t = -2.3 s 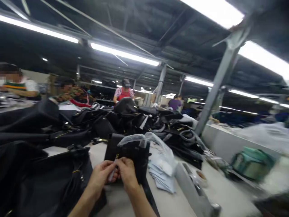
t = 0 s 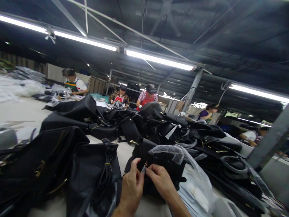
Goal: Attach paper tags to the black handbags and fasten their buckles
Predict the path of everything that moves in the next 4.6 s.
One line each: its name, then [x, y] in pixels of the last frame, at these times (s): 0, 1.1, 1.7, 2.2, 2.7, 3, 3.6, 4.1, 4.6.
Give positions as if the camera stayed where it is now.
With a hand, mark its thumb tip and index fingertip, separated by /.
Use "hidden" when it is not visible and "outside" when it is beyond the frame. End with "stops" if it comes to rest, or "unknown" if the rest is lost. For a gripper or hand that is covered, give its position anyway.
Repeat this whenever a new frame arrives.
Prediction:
small white paper wrap: [143, 171] [142, 176] [144, 172] [143, 169] [144, 169] [143, 171] [142, 178] [143, 172] [143, 176]
left hand: [143, 172]/[141, 160] [145, 169]/[139, 168] [145, 168]/[136, 169] [145, 169]/[139, 169] [143, 171]/[143, 174] [143, 171]/[143, 170] [146, 171]/[141, 170] [147, 171]/[143, 172] [148, 181]/[142, 176]
right hand: [145, 168]/[147, 177] [144, 172]/[147, 180] [145, 169]/[147, 174] [145, 167]/[147, 172] [146, 166]/[146, 177] [146, 167]/[145, 175] [144, 166]/[149, 178] [146, 169]/[147, 179] [147, 175]/[145, 182]

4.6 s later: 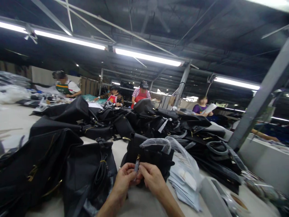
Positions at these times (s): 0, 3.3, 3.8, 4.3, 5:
black handbag with wrapped handle: [149, 160] [149, 160] [145, 157] [145, 155] [151, 163]
black leather tag with strap: hidden hidden [164, 157] [154, 142] [158, 151]

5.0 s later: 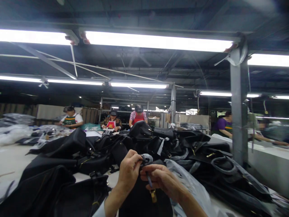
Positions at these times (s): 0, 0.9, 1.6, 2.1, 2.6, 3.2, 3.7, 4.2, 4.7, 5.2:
black handbag with wrapped handle: [144, 196] [145, 202] stops
black leather tag with strap: [149, 179] [155, 191] [153, 183] [153, 186] [154, 185] [152, 184] [152, 183] [147, 184] [147, 186] [150, 191]
left hand: [139, 160]/[143, 162] [152, 177]/[151, 181] [155, 186]/[153, 190] [154, 189]/[152, 192] [157, 189]/[155, 193] [154, 186]/[152, 189] [150, 189]/[152, 192] [150, 185]/[150, 188] [145, 190]/[149, 193] [147, 201]/[155, 202]
right hand: [149, 172]/[142, 169] [150, 166]/[149, 175] [153, 178]/[154, 182] [153, 184]/[153, 187] [152, 182]/[156, 188] [151, 183]/[151, 188] [159, 187]/[154, 183] [152, 185]/[148, 188] [151, 180]/[148, 184] [152, 175]/[150, 180]

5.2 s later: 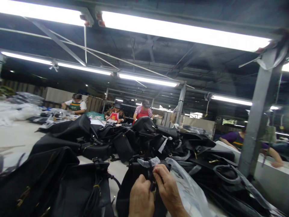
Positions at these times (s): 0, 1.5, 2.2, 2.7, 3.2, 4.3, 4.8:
black handbag with wrapped handle: [143, 193] [146, 196] [146, 188] stops
black leather tag with strap: [151, 184] [176, 195] [154, 197] [143, 186] [144, 186] [143, 180] [143, 179]
left hand: [147, 192]/[154, 195] [153, 168]/[161, 166] [154, 189]/[154, 190] [150, 179]/[147, 181] [150, 178]/[147, 179] [146, 172]/[148, 176] [147, 170]/[148, 175]
right hand: [155, 170]/[153, 174] [165, 179]/[165, 190] [157, 190]/[151, 194] outside unknown

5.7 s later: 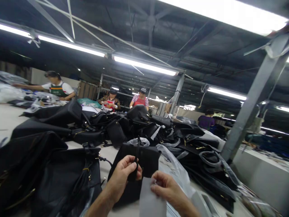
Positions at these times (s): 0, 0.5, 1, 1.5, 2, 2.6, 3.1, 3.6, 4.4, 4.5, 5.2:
black leather tag with strap: [133, 172] [132, 175] [133, 174] [134, 172] [138, 175] [135, 177] [132, 177] [131, 177] [128, 177] [129, 178] [127, 180]
white tissue paper sheet: [153, 198] [135, 177] [138, 178] [140, 171] [140, 172] [140, 173] [138, 173] [137, 170] [133, 179] [134, 179] [134, 176]
left hand: [138, 162]/[137, 161] [133, 164]/[132, 169] [136, 162]/[133, 170] [136, 163]/[133, 169] [137, 164]/[130, 152] [139, 167]/[138, 160] [134, 166]/[136, 163] [131, 163]/[138, 159] [126, 162]/[133, 168] [131, 168]/[136, 172] [134, 167]/[132, 173]
right hand: [150, 187]/[153, 185] [135, 158]/[138, 159] [146, 156]/[144, 155] [143, 154]/[140, 155] [139, 157]/[137, 152] [136, 159]/[135, 154] [134, 156]/[132, 155] [137, 150]/[134, 157] [133, 157]/[134, 153] [133, 158]/[134, 155] [138, 156]/[137, 155]

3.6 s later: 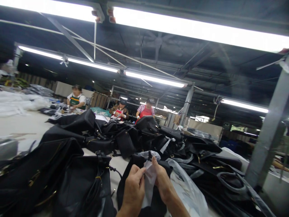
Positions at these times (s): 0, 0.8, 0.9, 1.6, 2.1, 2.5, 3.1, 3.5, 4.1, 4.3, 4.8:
white tissue paper sheet: [149, 183] [146, 191] [146, 192] [146, 188] [147, 184] [146, 180] [147, 185] [146, 183] [144, 184] stops
left hand: [143, 174]/[150, 171] [139, 172]/[145, 180] [144, 179]/[148, 185] [147, 178]/[144, 185] [147, 177]/[147, 183] [144, 180]/[149, 184] [141, 194]/[142, 199] [142, 197]/[141, 203] [141, 186]/[137, 196] [139, 187]/[139, 183] [143, 182]/[145, 181]
right hand: [149, 161]/[146, 169] [145, 167]/[145, 164] [145, 169]/[146, 166] [150, 168]/[148, 167] [146, 182]/[143, 177] [145, 174]/[142, 174] [148, 172]/[147, 177] [148, 172]/[146, 176] [147, 173]/[147, 182] [147, 172]/[147, 180] [147, 172]/[145, 180]

